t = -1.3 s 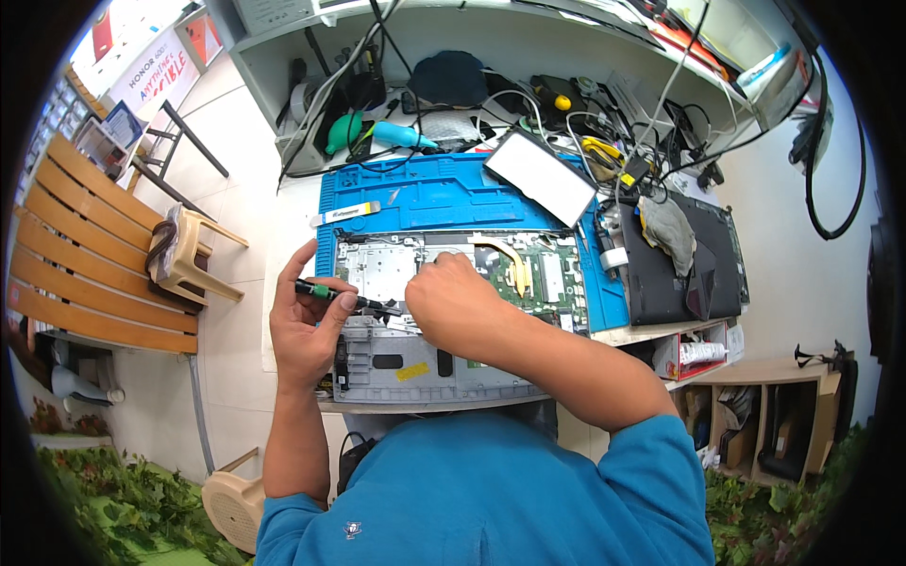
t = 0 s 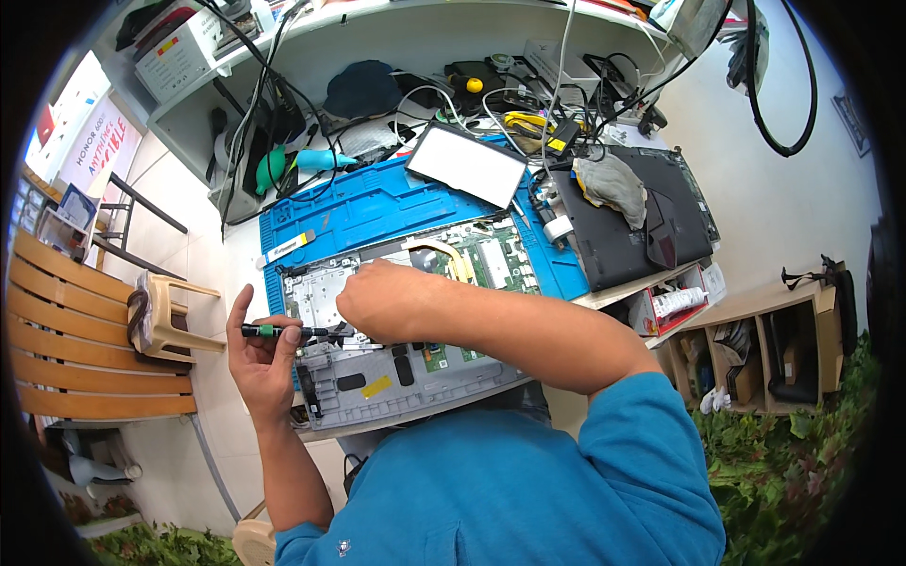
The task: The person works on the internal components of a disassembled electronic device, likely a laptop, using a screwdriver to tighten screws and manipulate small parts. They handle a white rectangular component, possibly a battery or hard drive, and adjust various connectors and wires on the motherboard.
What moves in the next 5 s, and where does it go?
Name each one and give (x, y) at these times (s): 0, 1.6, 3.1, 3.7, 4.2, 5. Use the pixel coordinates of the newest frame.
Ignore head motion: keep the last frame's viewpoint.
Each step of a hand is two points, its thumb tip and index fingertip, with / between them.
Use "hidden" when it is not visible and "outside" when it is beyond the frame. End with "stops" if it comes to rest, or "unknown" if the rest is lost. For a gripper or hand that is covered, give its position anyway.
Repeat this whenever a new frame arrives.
black and green screwdriver: (280, 331) (392, 162) (470, 139) (376, 193) (380, 144) (390, 173)
white rectangular tray with black rim: (466, 166) (409, 171) (404, 183) (397, 176) (410, 118) (414, 156)
left hand: (294, 326)/(249, 287) (398, 173)/(404, 158) (459, 149)/(470, 138) (378, 213)/(372, 195) (381, 156)/(378, 141) (391, 183)/(388, 169)
right hand: (374, 320)/(373, 317) (394, 348)/(391, 335) (383, 349)/(389, 337) stops

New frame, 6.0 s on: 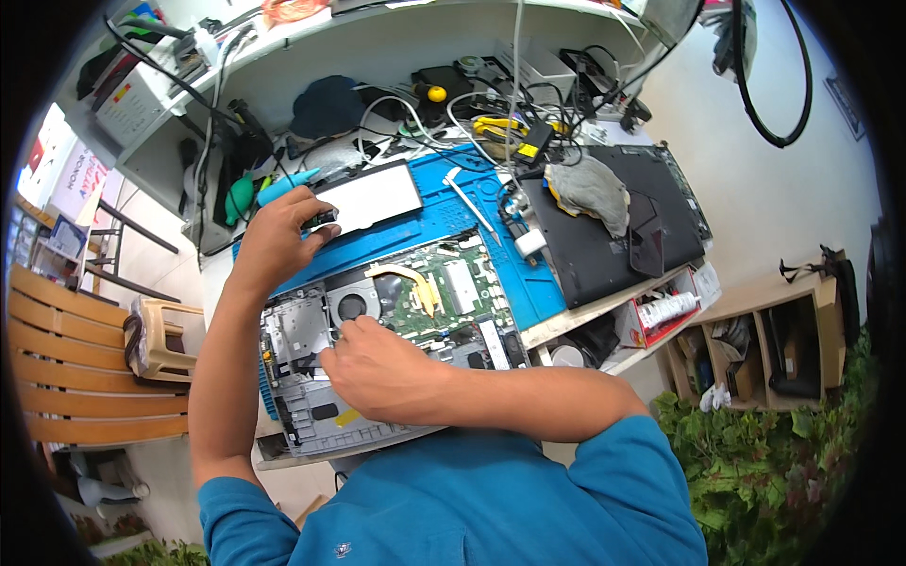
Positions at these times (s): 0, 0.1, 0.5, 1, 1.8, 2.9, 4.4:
black and green screwdriver: (320, 221) (303, 230) (274, 363) (284, 400) (267, 368) (313, 204) (414, 359)
left hand: (331, 232)/(329, 214) (314, 247)/(310, 229) (296, 369)/(293, 349) (315, 390)/(307, 372) (293, 362)/(281, 358) (324, 214)/(313, 208) (433, 377)/(406, 300)
right hand: (352, 379)/(356, 367) (354, 378)/(355, 366) (356, 367)/(355, 353) (327, 388)/(332, 380) (453, 407)/(446, 391) (541, 352)/(542, 339) (518, 371)/(508, 356)

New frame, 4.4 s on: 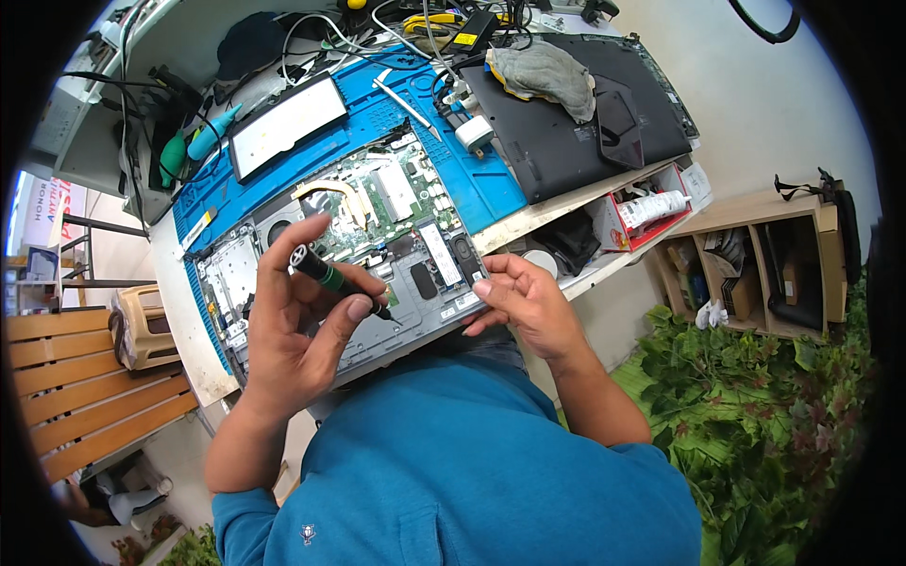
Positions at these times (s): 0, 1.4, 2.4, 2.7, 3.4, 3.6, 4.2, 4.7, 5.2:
black and green screwdriver: (334, 280) hidden (450, 281) (449, 280) (445, 277) (445, 279) (417, 262) (307, 285) (176, 326)
left hand: (360, 299)/(316, 213) (445, 290)/(479, 257) (461, 292)/(493, 258) (453, 293)/(491, 252) (447, 289)/(491, 234) (439, 293)/(483, 231) (434, 275)/(427, 194) (343, 290)/(253, 211) (201, 318)/(120, 292)
right hand: (478, 283)/(468, 268) (462, 272)/(462, 263) (459, 271)/(459, 260) (458, 272)/(458, 261) (477, 284)/(480, 264) (484, 291)/(488, 264) (476, 295)/(474, 275) (474, 303)/(471, 285) (346, 354)/(326, 332)

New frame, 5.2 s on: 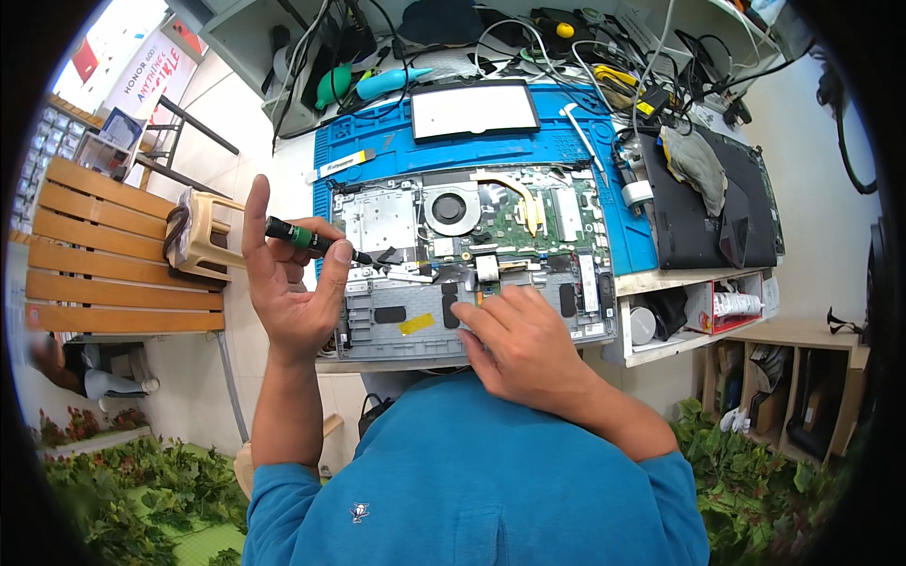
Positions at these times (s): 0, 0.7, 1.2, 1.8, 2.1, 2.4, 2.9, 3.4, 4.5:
black and green screwdriver: (314, 242) (359, 208) (389, 209) (396, 214) (408, 225) (409, 226) (397, 223) (403, 221) (412, 226)
left hand: (346, 247)/(261, 177) (379, 220)/(323, 145) (410, 223)/(370, 145) (418, 227)/(388, 153) (433, 235)/(419, 170) (442, 233)/(435, 170) (416, 230)/(395, 166) (421, 230)/(417, 168) (416, 228)/(428, 213)
right hand: (469, 339)/(463, 312) (468, 286)/(455, 255) (457, 286)/(447, 248) (460, 288)/(446, 248) (461, 285)/(450, 246) (464, 288)/(456, 258) (437, 300)/(447, 279) (455, 293)/(449, 263) (469, 288)/(455, 251)

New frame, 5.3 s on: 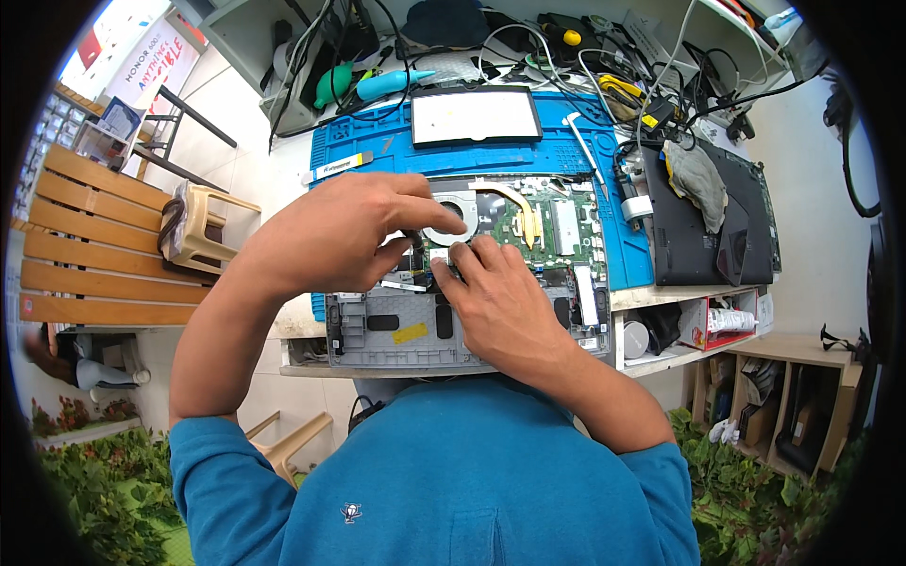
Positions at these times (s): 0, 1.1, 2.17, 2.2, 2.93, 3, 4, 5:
black and green screwdriver: (412, 236) (360, 73) (386, 77) (391, 83) (543, 307) (544, 307) (555, 316) (573, 330)
left hand: (416, 239)/(449, 217) (390, 87)/(382, 74) (409, 83)/(400, 70) (412, 86)/(401, 71) (556, 322)/(560, 290) (557, 322)/(560, 290) (570, 331)/(576, 304) (588, 331)/(638, 322)
right hand: (462, 298)/(451, 261) (615, 334)/(624, 313) (596, 322)/(597, 313) (596, 321)/(596, 313) (583, 322)/(596, 308) stops

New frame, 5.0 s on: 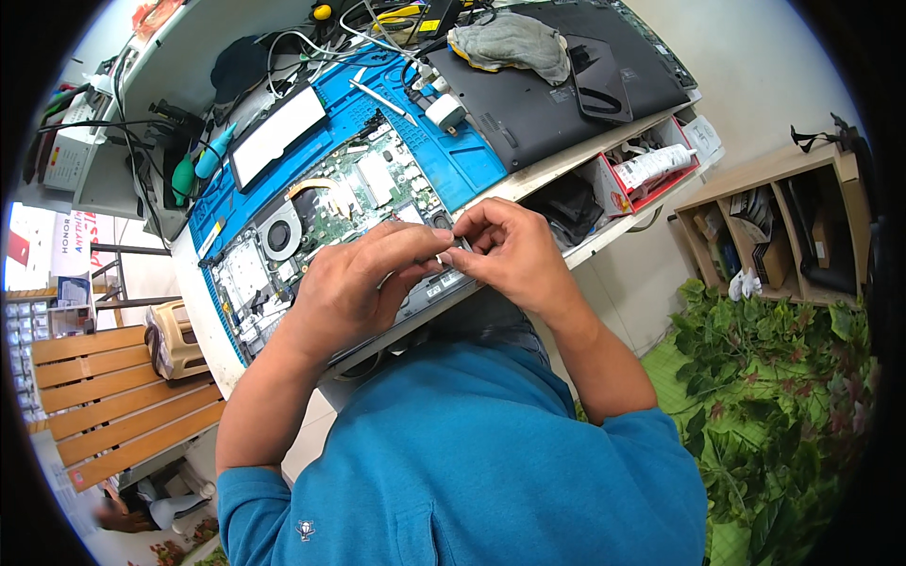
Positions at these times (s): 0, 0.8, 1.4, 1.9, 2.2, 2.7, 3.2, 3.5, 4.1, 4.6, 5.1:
black and green screwdriver: (385, 279) (402, 252) hidden hidden hidden hidden hidden hidden hidden hidden (216, 327)
left hand: (430, 267)/(441, 234) (427, 260)/(433, 235) (420, 261)/(424, 245) (424, 261)/(447, 244) (422, 252)/(435, 237) (432, 258)/(444, 249) (426, 258)/(450, 240) (431, 260)/(448, 238) (436, 264)/(452, 245) (440, 254)/(461, 238) (225, 316)/(193, 284)

